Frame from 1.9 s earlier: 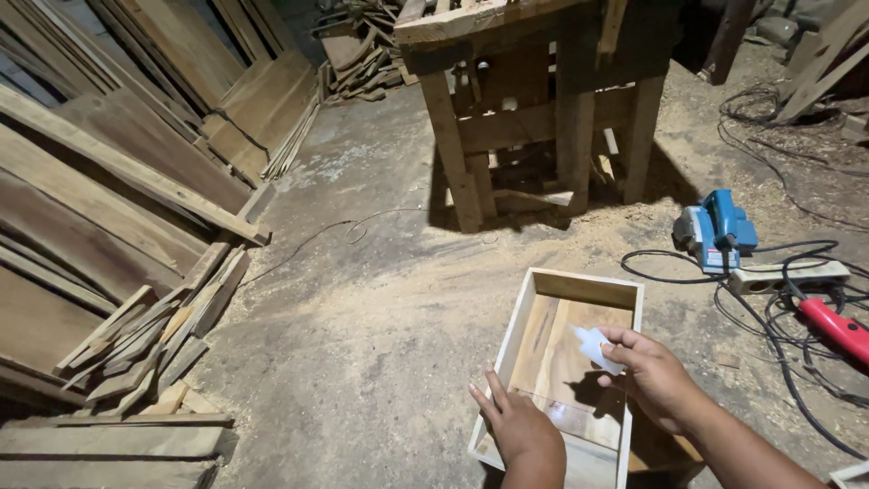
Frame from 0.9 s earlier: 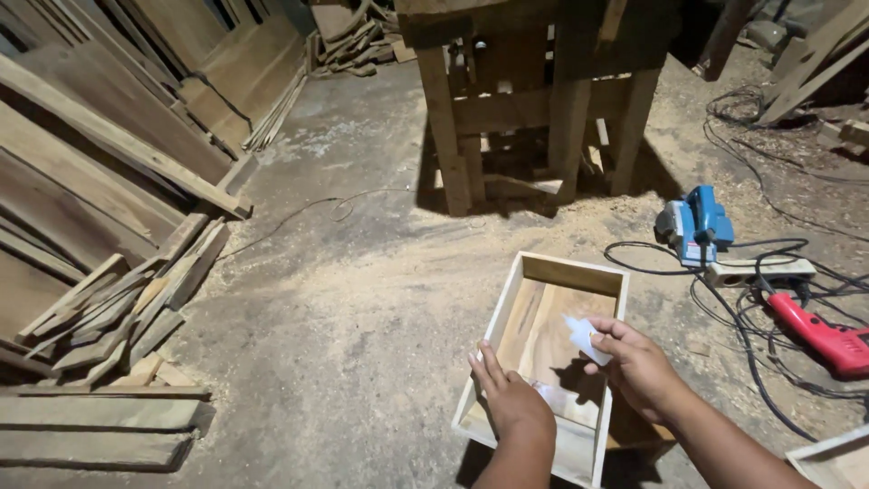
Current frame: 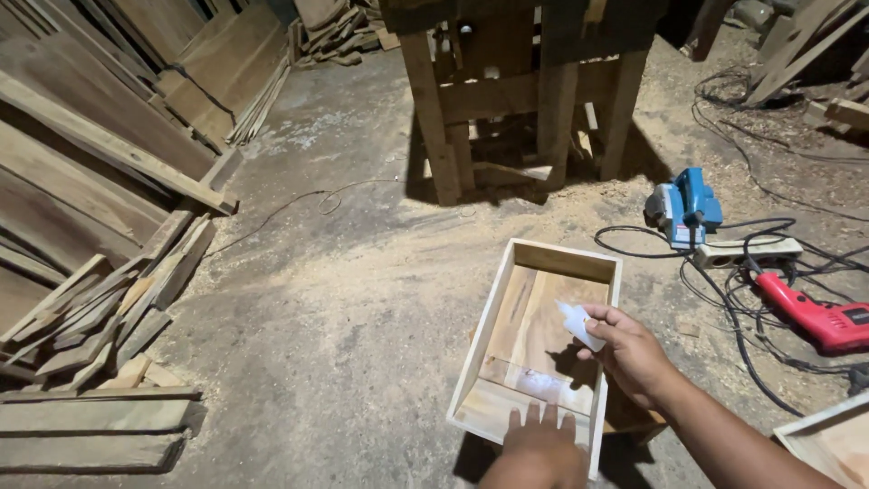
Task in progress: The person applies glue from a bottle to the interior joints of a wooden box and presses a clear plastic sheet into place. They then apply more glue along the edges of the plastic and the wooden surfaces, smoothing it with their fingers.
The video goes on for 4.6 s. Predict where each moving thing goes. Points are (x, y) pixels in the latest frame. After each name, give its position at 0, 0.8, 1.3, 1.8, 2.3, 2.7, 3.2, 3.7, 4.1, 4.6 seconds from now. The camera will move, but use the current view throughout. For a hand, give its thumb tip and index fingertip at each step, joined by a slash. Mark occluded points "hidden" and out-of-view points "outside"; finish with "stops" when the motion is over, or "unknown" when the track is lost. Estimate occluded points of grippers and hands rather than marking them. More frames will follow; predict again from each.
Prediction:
small white glue bottle: (581, 325) (598, 317) (629, 302) (626, 306) (624, 305) (595, 304) (588, 309) (590, 337) hidden hidden
clear plastic strip: (538, 384) (526, 375) (519, 369) (515, 367) (510, 365) stops
left hand: (583, 455)/(568, 414) (576, 410)/(578, 388) (578, 387)/(587, 379) (575, 382)/(581, 374) (575, 372)/(581, 366) (572, 378)/(581, 368) (572, 375)/(584, 372) (577, 389)/(582, 369) stops
right hand: (592, 322)/(578, 313) (613, 316)/(600, 304) (643, 301)/(626, 287) (642, 302)/(626, 291) (634, 302)/(618, 294) (598, 307)/(587, 305) (598, 310)/(579, 306) (593, 337)/(586, 340) (601, 344)/(582, 351) (598, 349)/(581, 355)

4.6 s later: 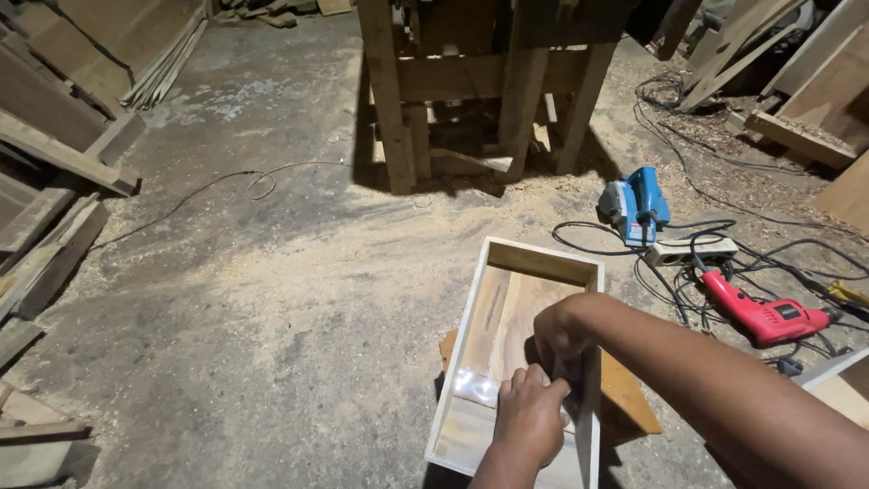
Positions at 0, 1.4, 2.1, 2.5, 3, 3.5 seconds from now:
small white glue bottle: hidden (565, 370) (565, 367) (567, 364) (567, 361) (585, 343)
left hand: (567, 419)/(567, 393) (568, 420)/(571, 396) (569, 418)/(553, 386) (566, 414)/(541, 382) (567, 413)/(539, 382) (550, 405)/(538, 383)
right hand: (577, 368)/(557, 373) (569, 372)/(556, 367) (565, 372)/(554, 365) (570, 367)/(553, 364) (573, 361)/(554, 359) (597, 345)/(574, 336)

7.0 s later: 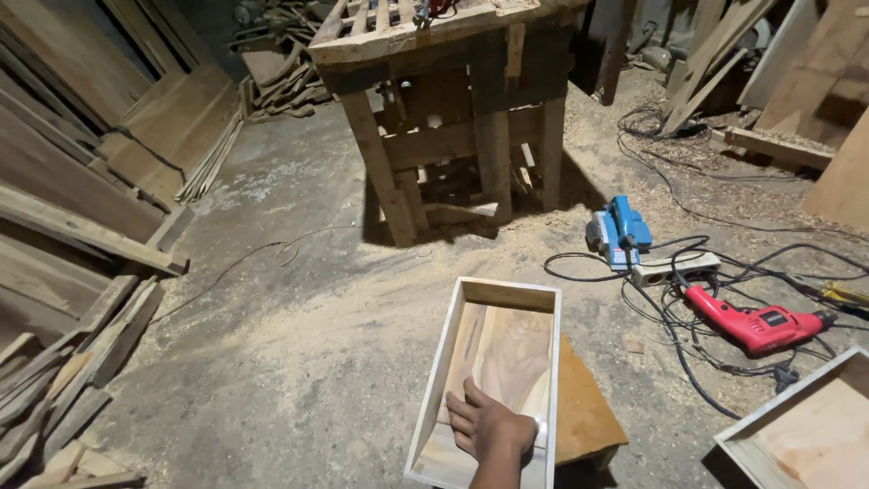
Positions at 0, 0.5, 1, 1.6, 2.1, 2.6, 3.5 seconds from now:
long open wooden box: (494, 380) (502, 364) (506, 357) (508, 376) (509, 378) (504, 378) (504, 369)
clear plastic strip: (516, 427) (474, 404) (459, 403) (502, 421) (543, 438) (536, 436) hidden
left hand: (521, 430)/(458, 382) (528, 414)/(474, 371) (538, 405)/(476, 371) (552, 419)/(476, 373) (548, 419)/(479, 373) (541, 420)/(475, 372) (537, 420)/(478, 369)

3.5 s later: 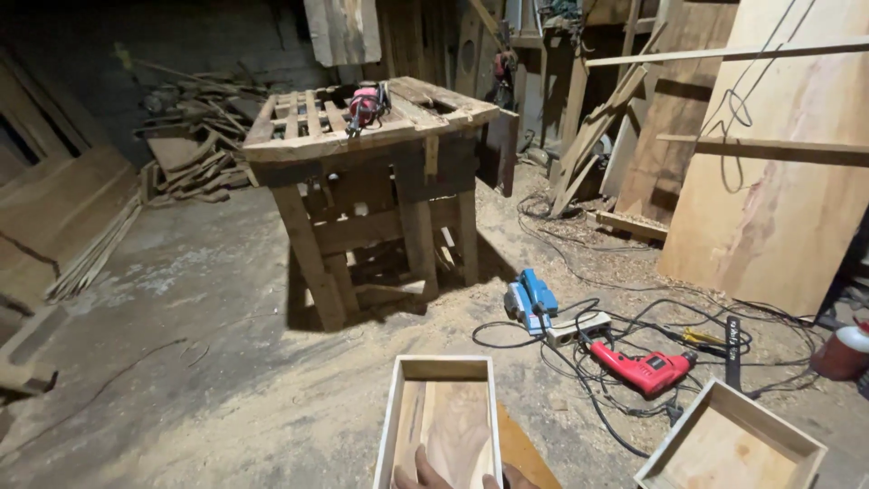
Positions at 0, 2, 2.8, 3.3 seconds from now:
clear plastic strip: hidden hidden (466, 483) outside
left hand: (477, 482)/(416, 439) (476, 481)/(414, 438) (452, 478)/(437, 443) outside

